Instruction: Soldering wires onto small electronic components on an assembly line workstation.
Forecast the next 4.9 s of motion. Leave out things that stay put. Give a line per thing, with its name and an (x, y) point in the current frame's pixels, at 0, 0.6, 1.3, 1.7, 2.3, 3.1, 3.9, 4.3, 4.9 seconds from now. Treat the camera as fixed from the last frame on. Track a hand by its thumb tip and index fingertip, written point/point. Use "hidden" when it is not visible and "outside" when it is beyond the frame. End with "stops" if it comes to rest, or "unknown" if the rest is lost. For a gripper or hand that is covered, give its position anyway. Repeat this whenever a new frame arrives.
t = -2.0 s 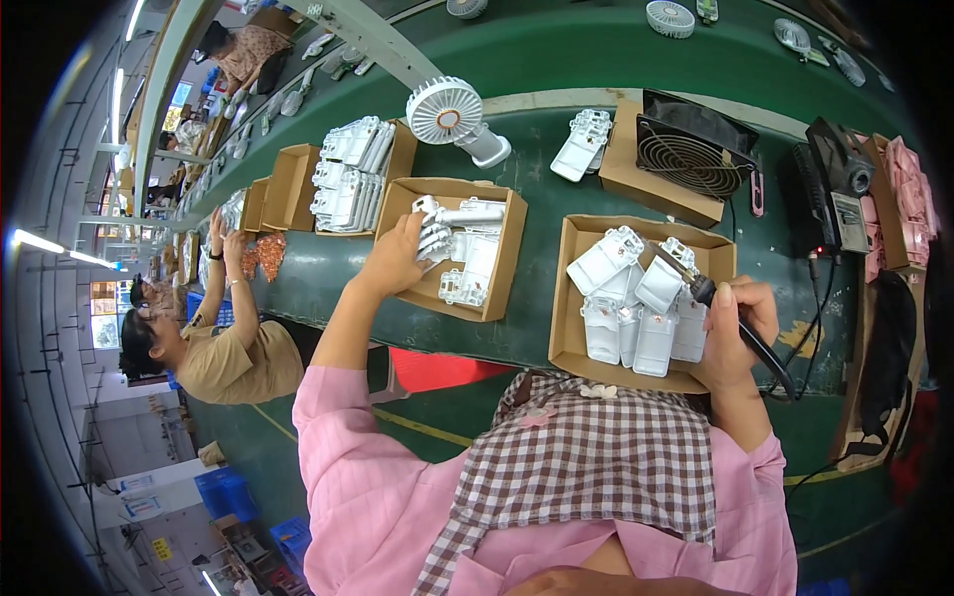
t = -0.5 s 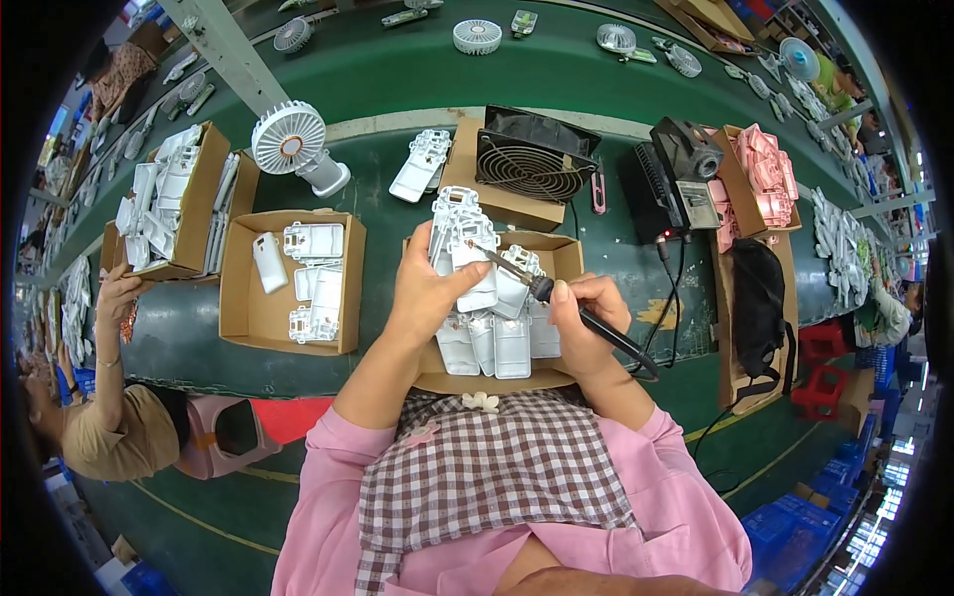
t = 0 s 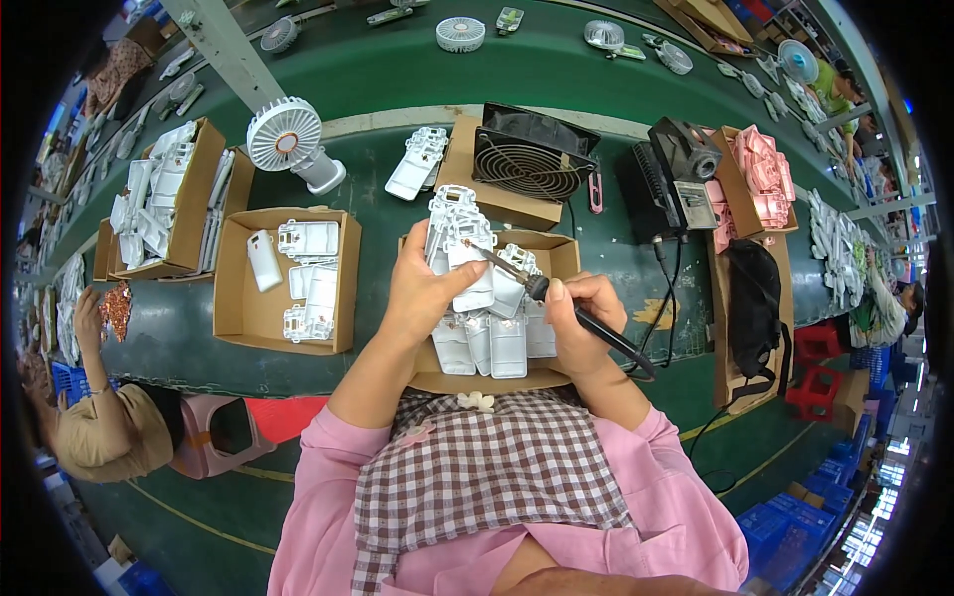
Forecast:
left hand: (482, 265)/(456, 224) (486, 267)/(460, 226) (486, 268)/(460, 227) (473, 259)/(462, 229) (458, 253)/(446, 229) (460, 251)/(461, 232) (466, 253)/(461, 230) stops
right hand: (552, 285)/(562, 294) (548, 287)/(558, 293) (550, 288)/(561, 293) (566, 303)/(581, 297) (542, 288)/(556, 293) (561, 290)/(569, 297) (545, 297)/(561, 299) (540, 292)/(557, 297) (564, 297)/(576, 300)

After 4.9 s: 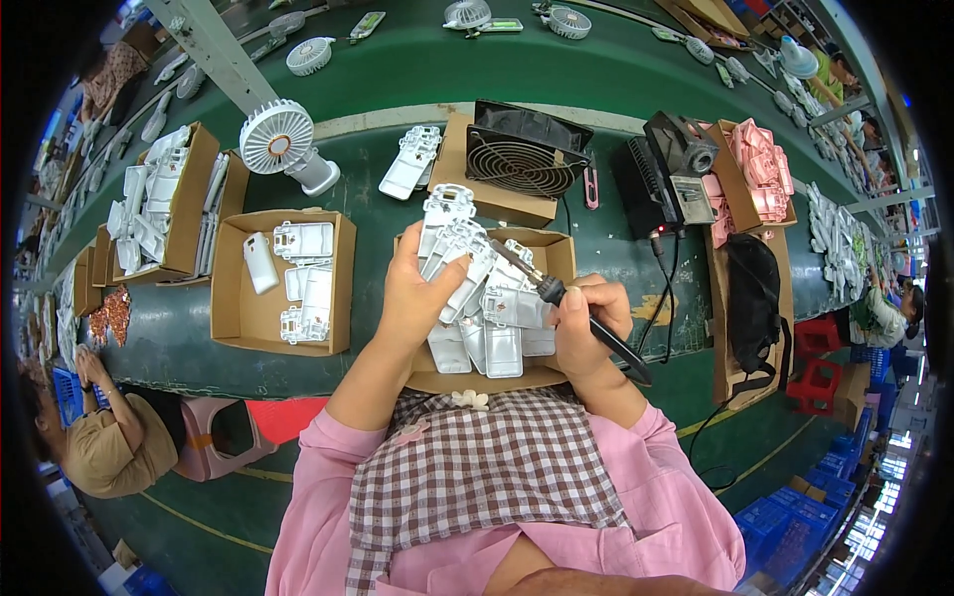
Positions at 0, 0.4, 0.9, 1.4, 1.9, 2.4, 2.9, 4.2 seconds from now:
black soldering iron: (562, 298) (545, 299) (539, 299) (543, 296) (555, 297) (567, 298) (553, 298) (544, 297)
stack of white plastic casings: (452, 238) (449, 234) (450, 235) (451, 236) (456, 238) (456, 238) (469, 258) (461, 260)
left hand: (461, 256)/(449, 223) (454, 252)/(451, 229) (454, 251)/(453, 230) (457, 254)/(454, 232) (460, 257)/(460, 235) (465, 262)/(460, 229) (464, 259)/(468, 240) (456, 259)/(455, 239)
right hand: (559, 295)/(572, 298) (539, 294)/(555, 297) (531, 289)/(548, 294) (535, 288)/(551, 293) unknown

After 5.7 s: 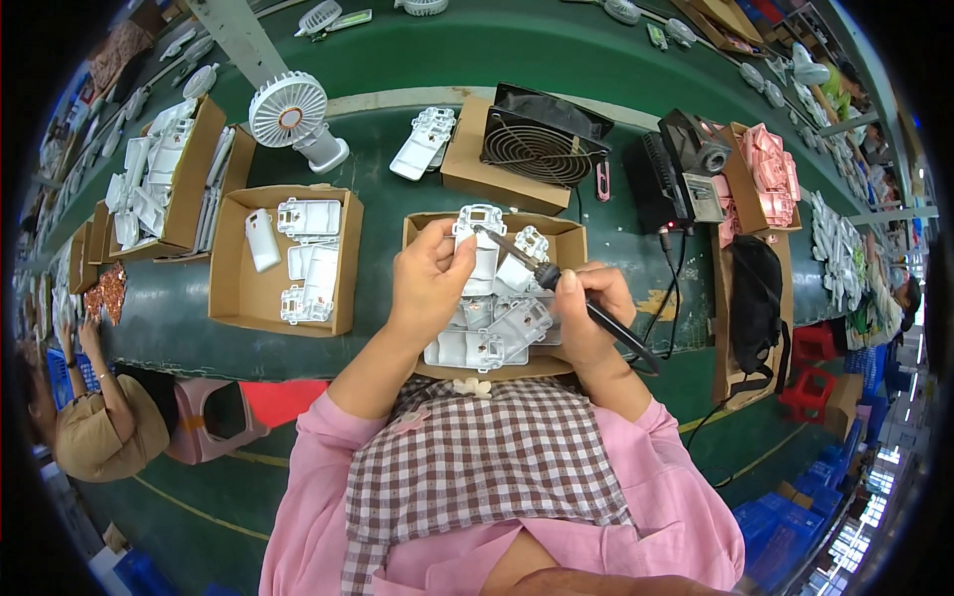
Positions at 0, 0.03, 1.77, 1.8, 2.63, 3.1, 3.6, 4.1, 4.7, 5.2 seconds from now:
black soldering iron: (562, 286) (561, 286) (725, 326) (733, 327) (751, 213) (722, 170) (721, 179) stops
cardboard tray of white casings: (498, 297) (498, 297) (448, 285) (441, 267) (416, 20) (400, 16) stops
stack of white plastic casings: hidden hidden hidden hidden hidden hidden (316, 284) (329, 290) (337, 253) (333, 276)
left hand: (474, 243)/(474, 227) (474, 243)/(474, 227) (333, 286)/(330, 290) (309, 273)/(312, 279) (400, 28)/(411, 34) (381, 106)/(386, 110) (337, 323)/(335, 322) (297, 307)/(293, 294) (313, 250)/(318, 231) (326, 300)/(317, 251)
right hand: (559, 278)/(571, 282) (558, 278)/(570, 282) (713, 307)/(709, 316) (725, 313)/(719, 321) (738, 206)/(735, 214) (725, 188)/(720, 174) (382, 296)/(373, 278) (343, 282)/(329, 269) (326, 183)/(327, 189) (370, 237)/(370, 242)

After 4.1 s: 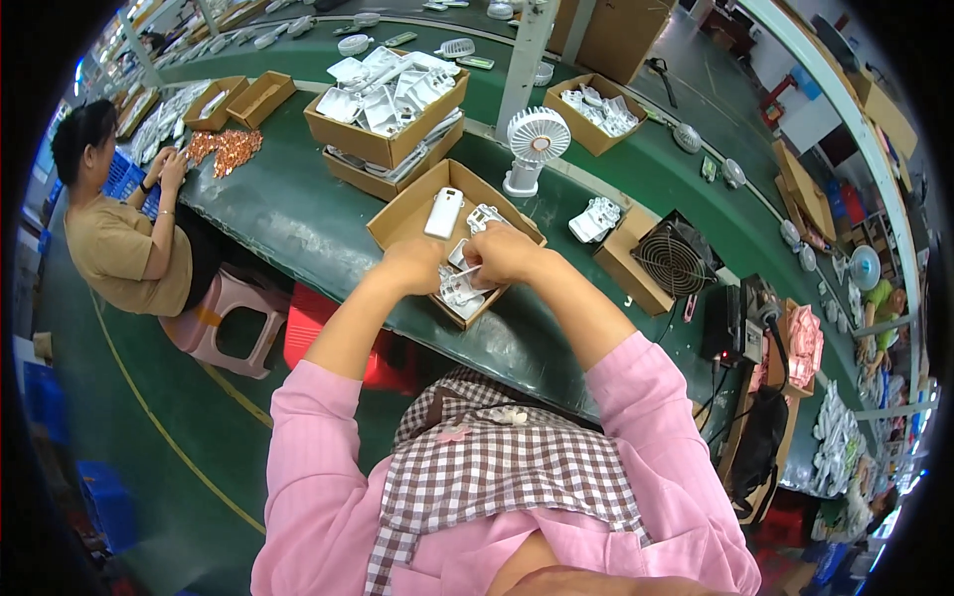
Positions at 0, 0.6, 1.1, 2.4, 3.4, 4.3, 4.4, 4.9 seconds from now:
stack of white plastic casings: (462, 283) (496, 258) (476, 274) (402, 258) (380, 261) (418, 270) stops
white plastic casing: (444, 212) (444, 212) (444, 212) (441, 211) (448, 211) (422, 270) (423, 271) (480, 246)
left hand: (429, 279)/(428, 268) (483, 243)/(494, 233) (458, 288)/(477, 247) (398, 261)/(416, 250) (389, 261)/(384, 244) (432, 283)/(430, 249) (437, 283)/(433, 250) (435, 281)/(425, 255)
right hand: (484, 282)/(476, 267) (543, 203)/(535, 208) (548, 259)/(541, 263) (442, 230)/(449, 220) (456, 210)/(449, 180) (433, 271)/(451, 233) (436, 273)/(455, 242) (491, 244)/(505, 223)

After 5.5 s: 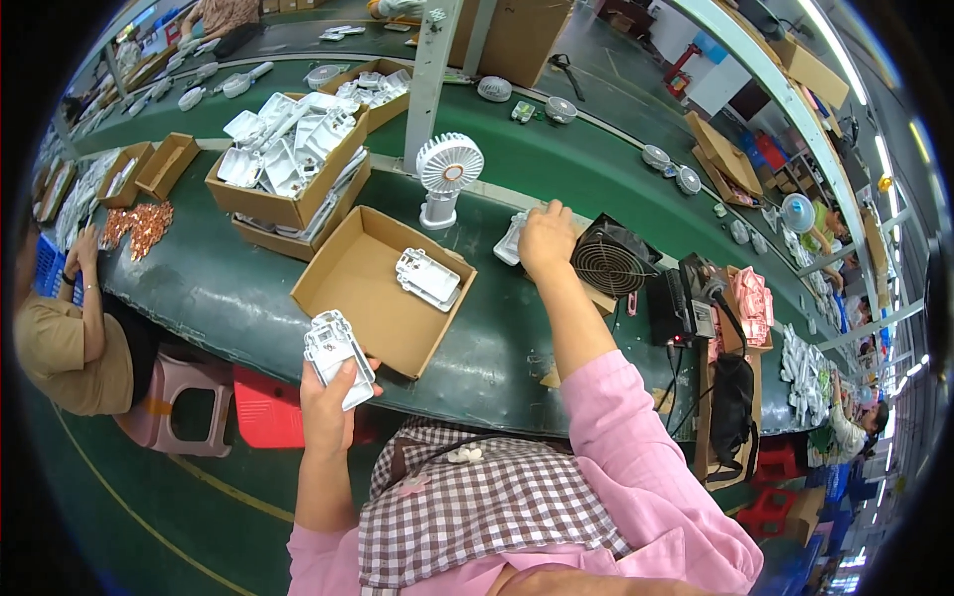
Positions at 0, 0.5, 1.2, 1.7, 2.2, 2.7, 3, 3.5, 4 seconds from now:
shallow cardboard tray: (383, 291) (383, 291) (383, 291) (383, 291) (383, 291) (385, 290) (399, 318) (525, 386) (527, 384)
stack of white plastic casings: (338, 358) (344, 359) (352, 358) (330, 361) (336, 353) (258, 315) (252, 268) (280, 270) (289, 248)
white plastic casing: (428, 279) (412, 274) (399, 297) (357, 312) hidden hidden hidden hidden hidden
left hand: (350, 360)/(340, 336) (353, 360)/(349, 337) (362, 360)/(358, 335) (337, 365)/(338, 325) (358, 375)/(352, 330) (287, 339)/(264, 291) (277, 294)/(260, 246) (281, 292)/(271, 235) (264, 263)/(282, 219)
right hand: (533, 231)/(538, 220) (430, 283)/(433, 272) (416, 315)/(424, 287) (362, 333)/(374, 289) (363, 382)/(359, 319) (414, 402)/(422, 361) (439, 408)/(454, 392) (578, 441)/(592, 427) (348, 224)/(353, 206)

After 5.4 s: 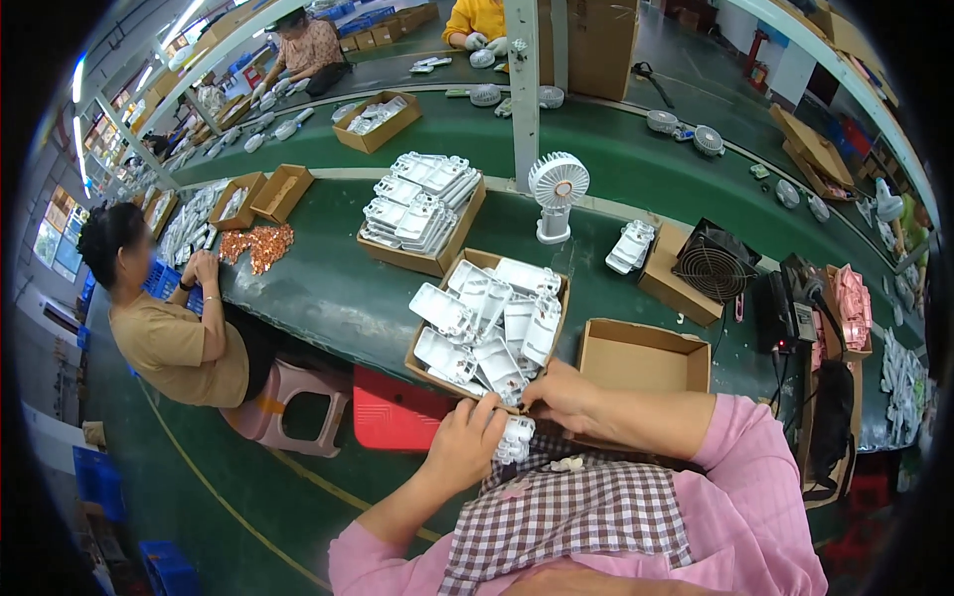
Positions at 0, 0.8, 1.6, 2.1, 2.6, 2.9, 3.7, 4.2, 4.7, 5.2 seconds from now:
cardboard tray heaped with white casings: (487, 328) (499, 306) (504, 299) stops
stack of white plastic casings: (513, 438) (540, 424) (305, 498) (319, 446) (263, 485) (288, 458) (372, 423) (375, 558) (454, 565) (389, 319)
white plastic casing: (443, 310) (450, 314) (486, 346) (492, 379) (534, 326) stops
left hand: (490, 439)/(501, 410) (525, 434)/(527, 392) (325, 538)/(359, 505) (303, 479)/(318, 442) (312, 528)/(310, 540) (352, 498)/(340, 529) (517, 442)/(519, 474) outside (411, 544)/(450, 555) (394, 333)/(389, 298)
right hand: (521, 399)/(515, 362) (565, 343)/(555, 329) (573, 279)/(552, 273) (515, 396)/(490, 381) (567, 335)/(535, 322) (574, 337)/(535, 328) (628, 384)/(615, 363) (696, 396)/(697, 378) (710, 394)/(725, 353) (714, 382)/(718, 342)

